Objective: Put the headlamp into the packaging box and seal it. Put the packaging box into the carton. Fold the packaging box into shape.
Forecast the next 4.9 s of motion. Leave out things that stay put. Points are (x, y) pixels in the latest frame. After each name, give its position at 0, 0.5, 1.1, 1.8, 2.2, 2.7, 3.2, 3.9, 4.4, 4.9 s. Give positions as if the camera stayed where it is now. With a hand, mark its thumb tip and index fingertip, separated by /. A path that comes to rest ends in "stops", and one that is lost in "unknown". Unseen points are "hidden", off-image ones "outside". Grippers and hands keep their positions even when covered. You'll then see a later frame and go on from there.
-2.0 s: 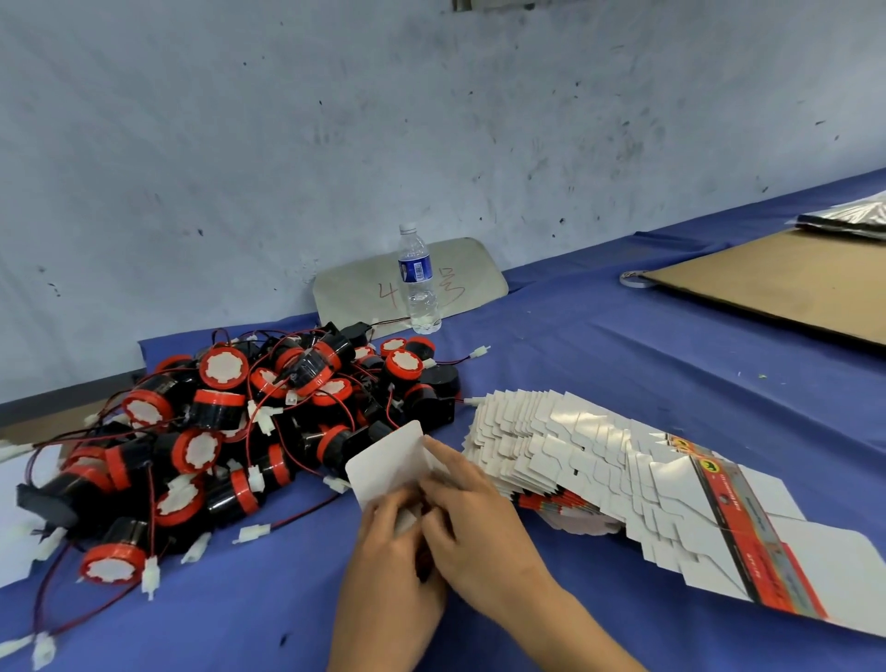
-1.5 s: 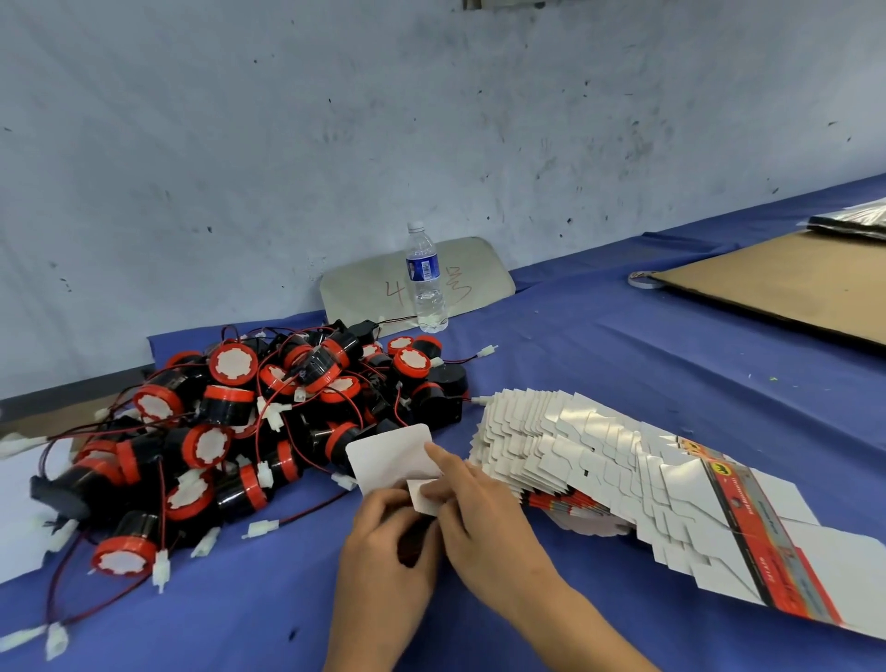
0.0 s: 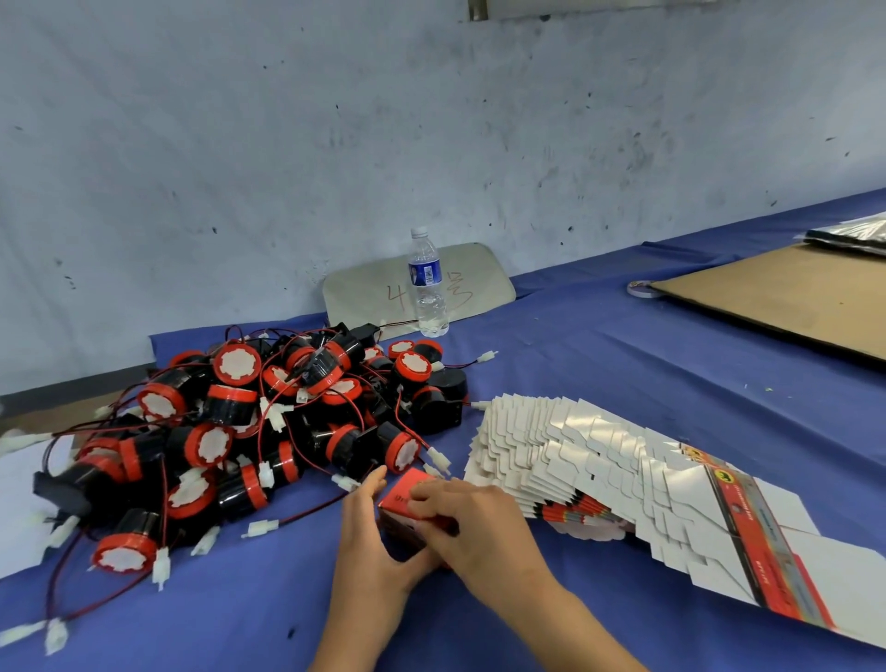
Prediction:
red and white packaging box: (411, 510) (407, 509) (406, 556) (458, 514) (448, 518) (791, 506) hidden hidden hidden hidden
red and white packaging box: (768, 546) (768, 546) (768, 546) (768, 546) (768, 546) (771, 544) (775, 542) (744, 519) (504, 462) (385, 513)
left hand: (445, 541)/(392, 464) (405, 539)/(402, 487) (411, 539)/(413, 495) (465, 536)/(448, 494) (442, 521)/(438, 495) (409, 490)/(459, 513) (415, 489)/(468, 514) (408, 499)/(456, 523) (419, 563)/(358, 466) (367, 553)/(326, 469)
right hand: (411, 509)/(397, 492) (414, 525)/(384, 499) (392, 534)/(404, 515) (504, 438)/(492, 490) (482, 447)/(469, 475) outside/(826, 505) (742, 604)/(765, 499) (757, 561)/(752, 527) (591, 475)/(563, 431) (424, 530)/(465, 450)

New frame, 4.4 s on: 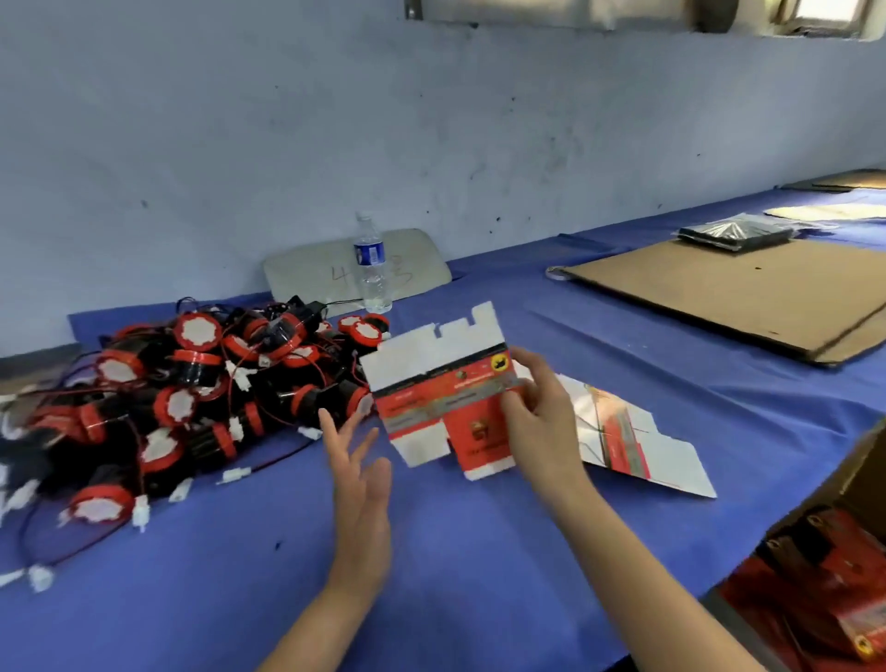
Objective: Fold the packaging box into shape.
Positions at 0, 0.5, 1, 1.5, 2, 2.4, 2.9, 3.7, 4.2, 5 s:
red and white packaging box: (446, 394) (352, 435) (380, 456) (371, 476) (371, 487) (354, 490) (377, 487) (387, 461) (388, 461) (380, 469)
left hand: (390, 450)/(331, 399) (351, 449)/(300, 408) (398, 475)/(350, 421) (353, 475)/(348, 443) (343, 472)/(350, 432) (323, 493)/(327, 429) (357, 457)/(370, 443) (433, 499)/(373, 422) (427, 525)/(407, 440) (418, 512)/(362, 403)
right hand: (508, 394)/(489, 363) (389, 437)/(416, 385) (409, 422)/(396, 398) (394, 427)/(398, 390) (405, 453)/(402, 395) (382, 467)/(371, 452) (404, 441)/(390, 457) (425, 432)/(392, 426) (409, 433)/(398, 414) (384, 463)/(396, 400)

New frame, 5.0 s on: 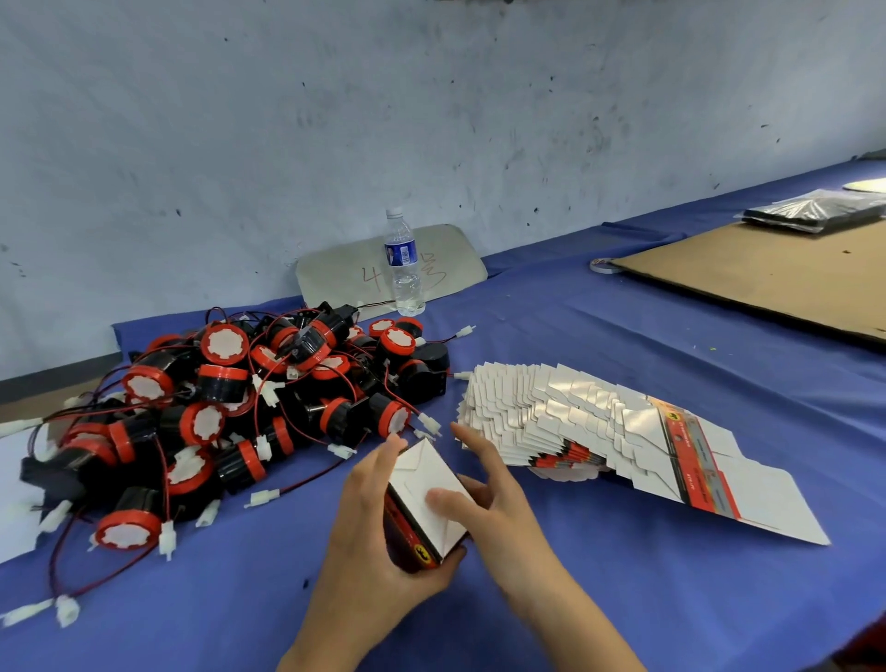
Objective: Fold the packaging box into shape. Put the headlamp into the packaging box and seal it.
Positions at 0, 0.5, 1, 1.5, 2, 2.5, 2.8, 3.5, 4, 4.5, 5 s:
red and white packaging box: (422, 507) (433, 508) (412, 451) (389, 481) (395, 485) (401, 482) (398, 492) (378, 490) (393, 483) stops
red and black wired headlamp: (388, 416) (388, 416) (388, 416) (388, 416) (407, 366) (437, 339) (382, 448) (382, 490) (384, 491) (390, 493) (391, 490)
left hand: (467, 557)/(401, 431) (476, 546)/(389, 421) (455, 543)/(379, 434) (408, 528)/(363, 481) (412, 524)/(367, 480) (411, 521)/(372, 487) (413, 521)/(376, 486) (419, 513)/(349, 429) (406, 502)/(394, 467) (415, 503)/(384, 454) (416, 505)/(388, 456)
right hand: (426, 500)/(439, 424) (443, 495)/(431, 435) (412, 495)/(364, 404) (416, 399)/(404, 394) (402, 379)/(419, 346) (444, 370)/(445, 299) (402, 461)/(349, 435) (407, 480)/(389, 485) (486, 475)/(465, 457) (421, 418)/(410, 415) (435, 459)/(421, 444)

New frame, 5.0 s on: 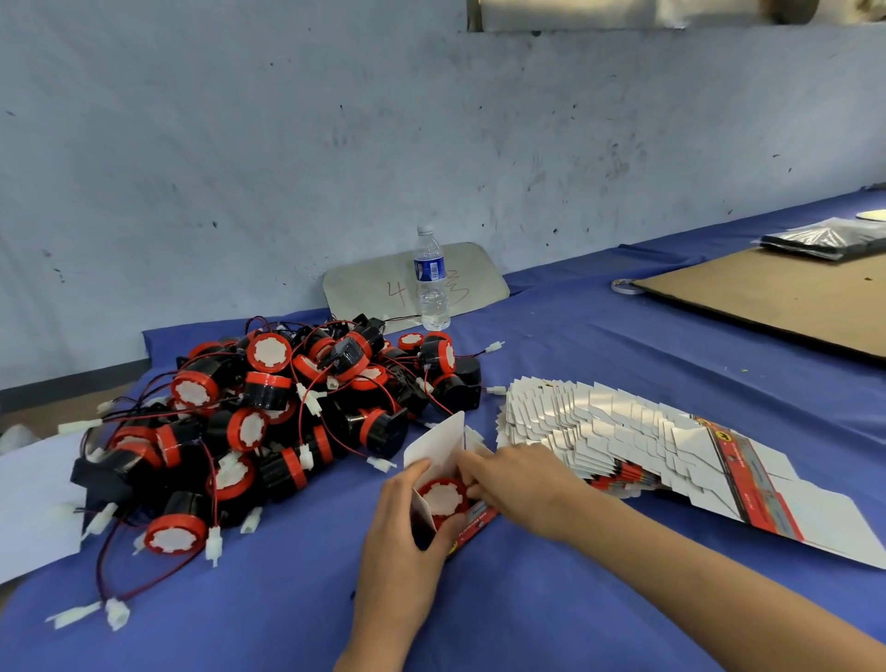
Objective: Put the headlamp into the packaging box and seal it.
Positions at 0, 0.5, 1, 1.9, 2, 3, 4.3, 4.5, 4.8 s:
left hand: (465, 517)/(440, 466) (471, 516)/(437, 464) (480, 519)/(449, 465) (467, 514)/(441, 462) (465, 513)/(440, 459) (477, 520)/(426, 442) (465, 508)/(462, 474) (462, 509)/(462, 492) (486, 531)/(466, 498)
right hand: (480, 472)/(466, 456) (500, 504)/(495, 507) (506, 509)/(479, 488) (502, 519)/(489, 492) (500, 522)/(489, 484) (504, 508)/(494, 517) (514, 475)/(502, 446) (476, 389)/(465, 396) (439, 427)/(420, 416)

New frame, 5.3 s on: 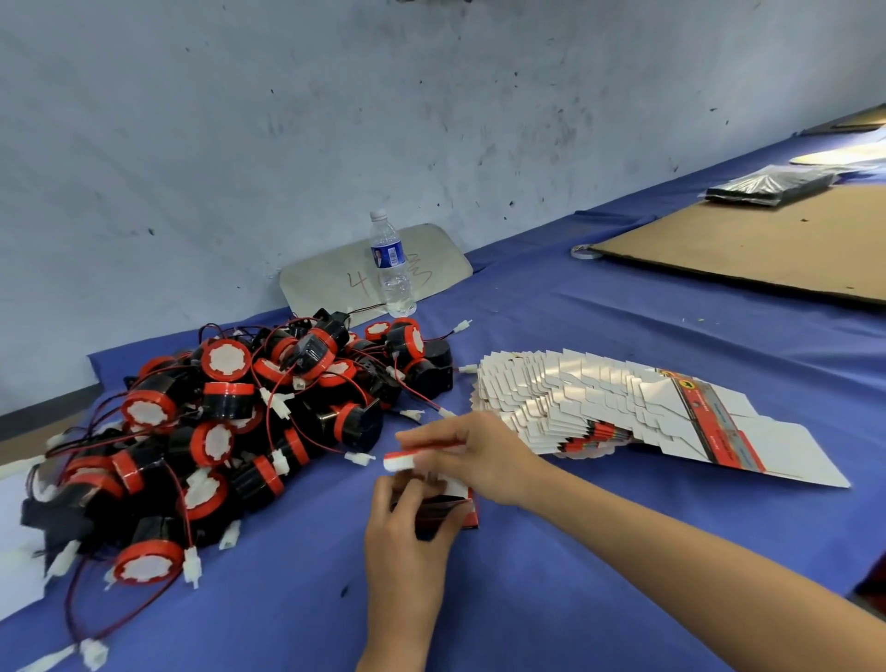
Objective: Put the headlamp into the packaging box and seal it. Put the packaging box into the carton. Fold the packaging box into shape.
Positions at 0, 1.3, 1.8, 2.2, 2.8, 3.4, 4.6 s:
red and white packaging box: (432, 490) (434, 492) (431, 491) (480, 514) (814, 443) hidden hidden
red and white packaging box: (714, 423) (714, 423) (714, 423) (714, 423) (714, 423) (711, 414) (464, 462)
left hand: (467, 506)/(455, 488) (406, 502)/(421, 493) (398, 495)/(409, 492) (511, 532)/(464, 479) (440, 492)/(485, 505) (460, 498)/(503, 510) (494, 495)/(464, 433)
right hand: (412, 451)/(398, 438) (431, 496)/(411, 476) (461, 553)/(410, 467) (489, 480)/(478, 470) outside/(849, 417) (701, 443)/(694, 399) (456, 454)/(451, 395)

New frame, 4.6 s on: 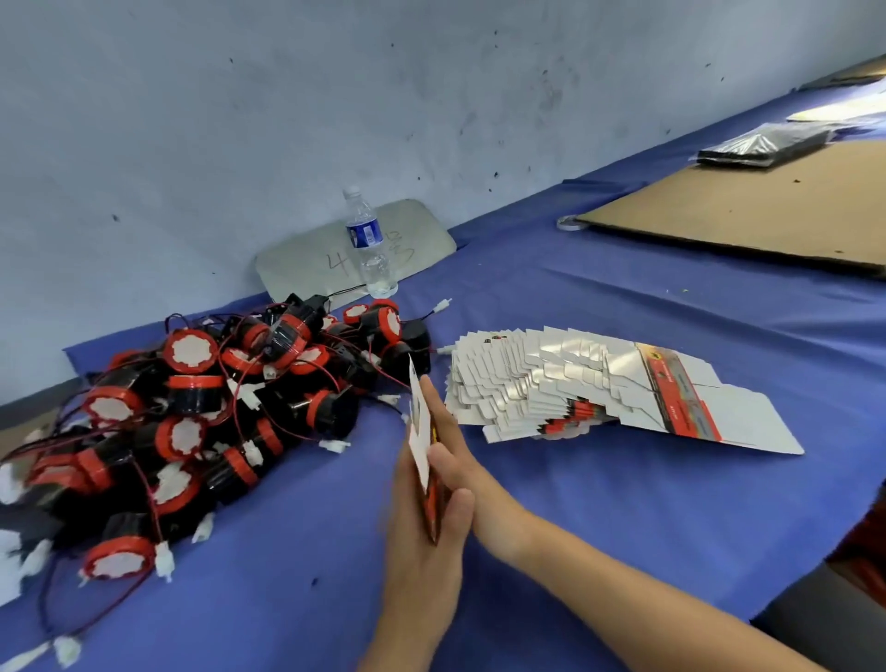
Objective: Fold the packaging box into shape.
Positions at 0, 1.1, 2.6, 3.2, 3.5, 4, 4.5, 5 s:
red and white packaging box: (425, 450) (428, 485) (438, 484) (433, 487) (428, 497) (435, 493) (436, 472) (432, 474)
left hand: (458, 483)/(428, 420) (405, 486)/(387, 433) (425, 478)/(431, 458) (500, 511)/(450, 433) (470, 511)/(446, 456) (463, 511)/(406, 433) (487, 528)/(394, 399) (481, 532)/(388, 401)
right hand: (416, 443)/(414, 381) (454, 443)/(447, 365) (455, 426)/(427, 454) (449, 441)/(417, 409) (432, 432)/(417, 450) (430, 471)/(397, 432) (442, 469)/(415, 406) (447, 466)/(407, 408)

